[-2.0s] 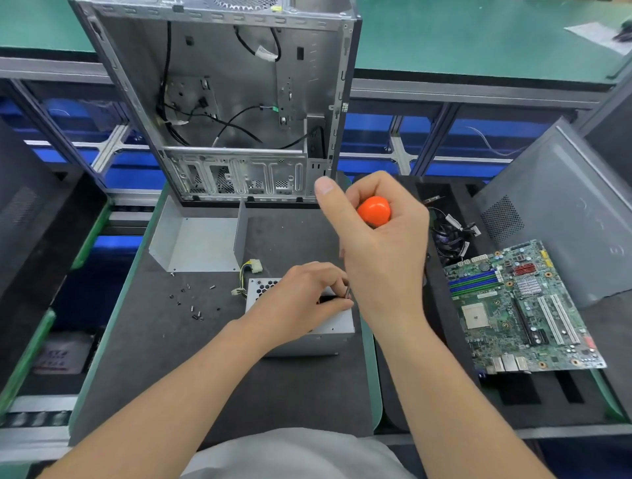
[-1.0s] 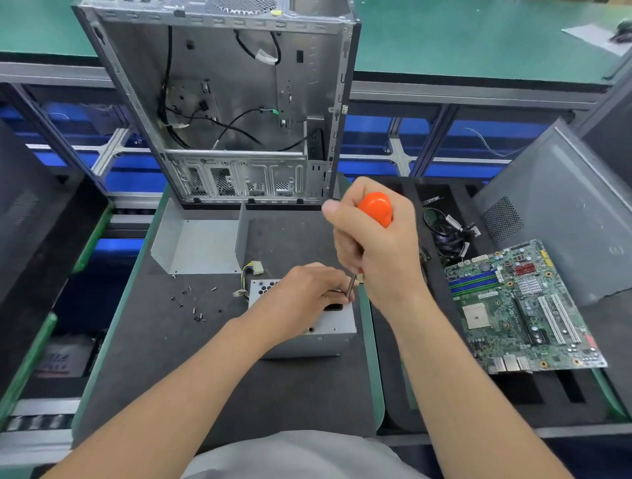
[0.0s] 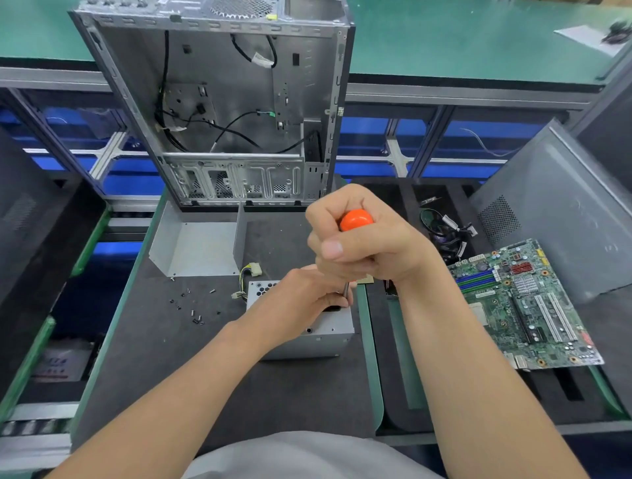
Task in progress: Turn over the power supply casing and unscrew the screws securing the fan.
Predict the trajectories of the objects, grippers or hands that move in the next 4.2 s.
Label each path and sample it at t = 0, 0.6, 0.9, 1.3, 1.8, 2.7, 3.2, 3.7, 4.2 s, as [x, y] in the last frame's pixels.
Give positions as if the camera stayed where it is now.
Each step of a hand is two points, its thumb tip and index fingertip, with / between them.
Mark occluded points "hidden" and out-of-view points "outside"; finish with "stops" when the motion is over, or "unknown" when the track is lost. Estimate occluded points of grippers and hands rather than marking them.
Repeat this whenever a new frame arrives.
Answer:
orange and black screwdriver: [355, 221] [362, 216] [360, 221] [370, 215] [353, 217] [360, 239] [357, 233] [355, 230] [351, 233]
left hand: [339, 295]/[342, 303] [337, 294]/[340, 307] [344, 296]/[335, 299] [337, 291]/[356, 307] [348, 299]/[342, 290] [341, 271]/[327, 292] [353, 280]/[352, 302] [346, 281]/[354, 297] [343, 278]/[353, 293]
right hand: [311, 251]/[346, 243] [318, 207]/[342, 239] [322, 247]/[343, 242] [330, 195]/[346, 228] [319, 244]/[339, 239] [324, 215]/[347, 213] [322, 222]/[346, 212] [349, 236]/[339, 205] [331, 238]/[342, 198]

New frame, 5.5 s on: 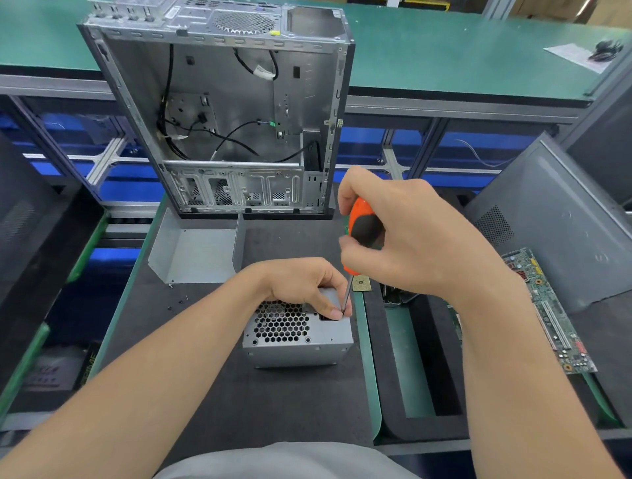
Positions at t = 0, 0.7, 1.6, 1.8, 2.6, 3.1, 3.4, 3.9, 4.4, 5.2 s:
right hand: [343, 242]/[353, 216] [328, 237]/[351, 209] [352, 232]/[360, 197] [352, 233]/[360, 197] [344, 251]/[347, 214] [356, 252]/[346, 219] [329, 234]/[342, 221] [321, 233]/[344, 220] [333, 235]/[354, 224] [340, 233]/[342, 214]

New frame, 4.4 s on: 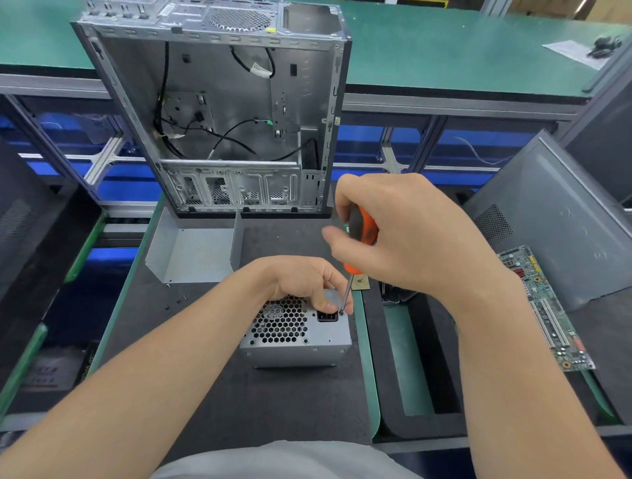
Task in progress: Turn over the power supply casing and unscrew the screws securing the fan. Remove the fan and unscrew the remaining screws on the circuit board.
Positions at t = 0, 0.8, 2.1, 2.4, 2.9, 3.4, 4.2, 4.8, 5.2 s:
orange and black screwdriver: [361, 235] [358, 234] [380, 226] [387, 222] [364, 214] [221, 241] [265, 254] [291, 284] [294, 318]
grey metal power supply unit: [296, 329] [297, 329] [296, 332] [295, 332] [297, 327] [297, 327] [297, 327] [297, 328] [287, 339]
left hand: [328, 312]/[345, 312] [330, 312]/[344, 310] [348, 311]/[343, 307] [346, 305]/[337, 305] [317, 261]/[312, 264] [186, 311]/[180, 306] [247, 279]/[254, 293] [270, 300]/[261, 308] [267, 350]/[269, 350]
right hand: [330, 233]/[351, 222] [337, 231]/[339, 212] [360, 223]/[364, 206] [371, 219]/[374, 203] [347, 207]/[356, 192] [226, 214]/[232, 206] [277, 251]/[276, 244] [295, 308]/[297, 282] [296, 340]/[298, 317]

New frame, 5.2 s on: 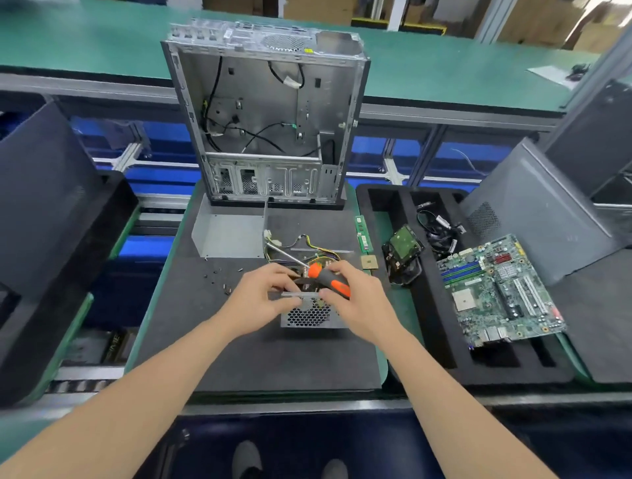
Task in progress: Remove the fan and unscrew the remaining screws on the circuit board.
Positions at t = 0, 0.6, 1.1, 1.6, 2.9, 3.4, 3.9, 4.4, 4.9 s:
orange and black screwdriver: [321, 275] [351, 284] [361, 283] [358, 284] [352, 284] [352, 285] [365, 285] [357, 291] [356, 292]
grey metal power supply unit: [314, 294] [319, 304] [324, 302] [323, 303] [324, 301] [326, 301] [319, 299] stops
small black cooling fan: hidden [303, 297] [329, 274] [317, 275] [312, 280] [313, 280] [312, 281] [313, 281] [309, 278]
left hand: [298, 301]/[301, 299] [294, 288]/[303, 285] [318, 261]/[318, 252] [309, 262]/[310, 254] [334, 306]/[328, 259] [334, 305]/[329, 260] [334, 306]/[327, 260] [333, 306]/[327, 261] [322, 301]/[317, 263]
right hand: [323, 292]/[325, 274] [349, 310]/[355, 305] [354, 313]/[365, 304] [351, 316]/[357, 303] [348, 316]/[349, 304] [345, 316]/[350, 306] [362, 291]/[359, 304] [352, 292]/[364, 293] [356, 292]/[363, 290]

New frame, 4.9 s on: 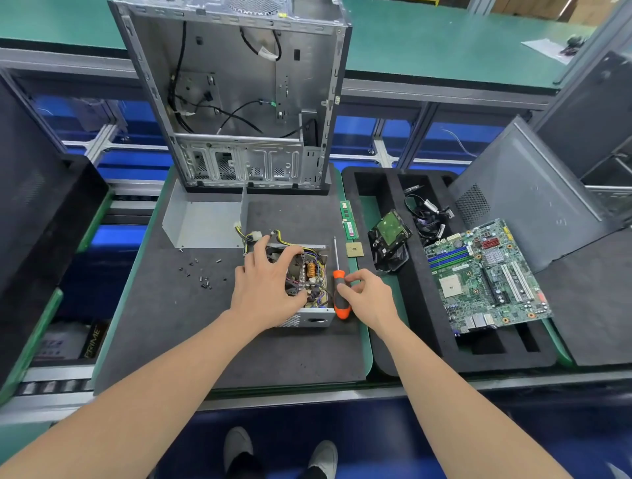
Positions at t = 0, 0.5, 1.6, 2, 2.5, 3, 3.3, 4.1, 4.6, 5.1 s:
orange and black screwdriver: [340, 282] [384, 286] stops
right hand: [340, 282]/[347, 280] [331, 294]/[322, 292] [320, 301]/[335, 308] [319, 302]/[333, 308] [322, 297]/[330, 308] [326, 305]/[337, 304] [324, 304]/[336, 304] [319, 303]/[333, 307] stops

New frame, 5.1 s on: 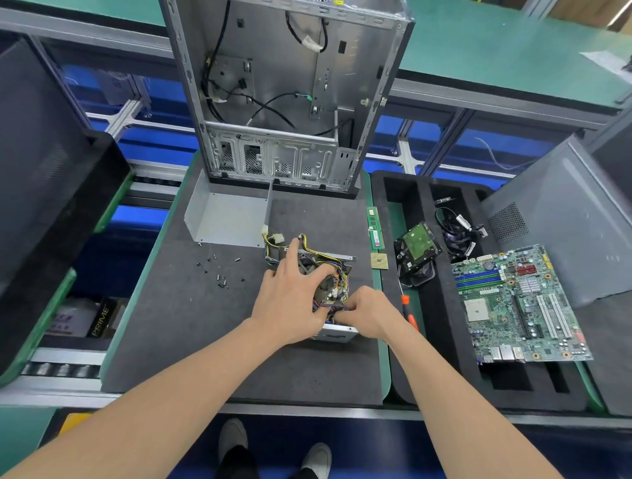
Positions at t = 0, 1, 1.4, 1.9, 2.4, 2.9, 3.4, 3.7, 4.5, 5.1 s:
orange and black screwdriver: [407, 305] [407, 305] [407, 305] [407, 305] [407, 305] [407, 305] [407, 305] [407, 305] [426, 272] [360, 233]
small black cooling fan: [314, 278] [315, 280] [294, 249] [229, 191] [236, 214] [228, 215] stops
left hand: [327, 309]/[332, 272] [328, 306]/[332, 266] [317, 264]/[306, 224] [243, 197]/[229, 174] [250, 216]/[236, 198] [261, 211]/[265, 188] [379, 258]/[388, 252] [403, 292]/[418, 296] [390, 269]/[428, 256] [346, 262]/[348, 265]
right hand: [339, 318]/[357, 325] [347, 306]/[361, 319] [353, 257]/[355, 269] [273, 176]/[277, 176] [277, 196]/[271, 192] [291, 212]/[283, 207] [394, 250]/[385, 245] [433, 307]/[425, 303] [418, 282]/[428, 278] [348, 224]/[363, 200]

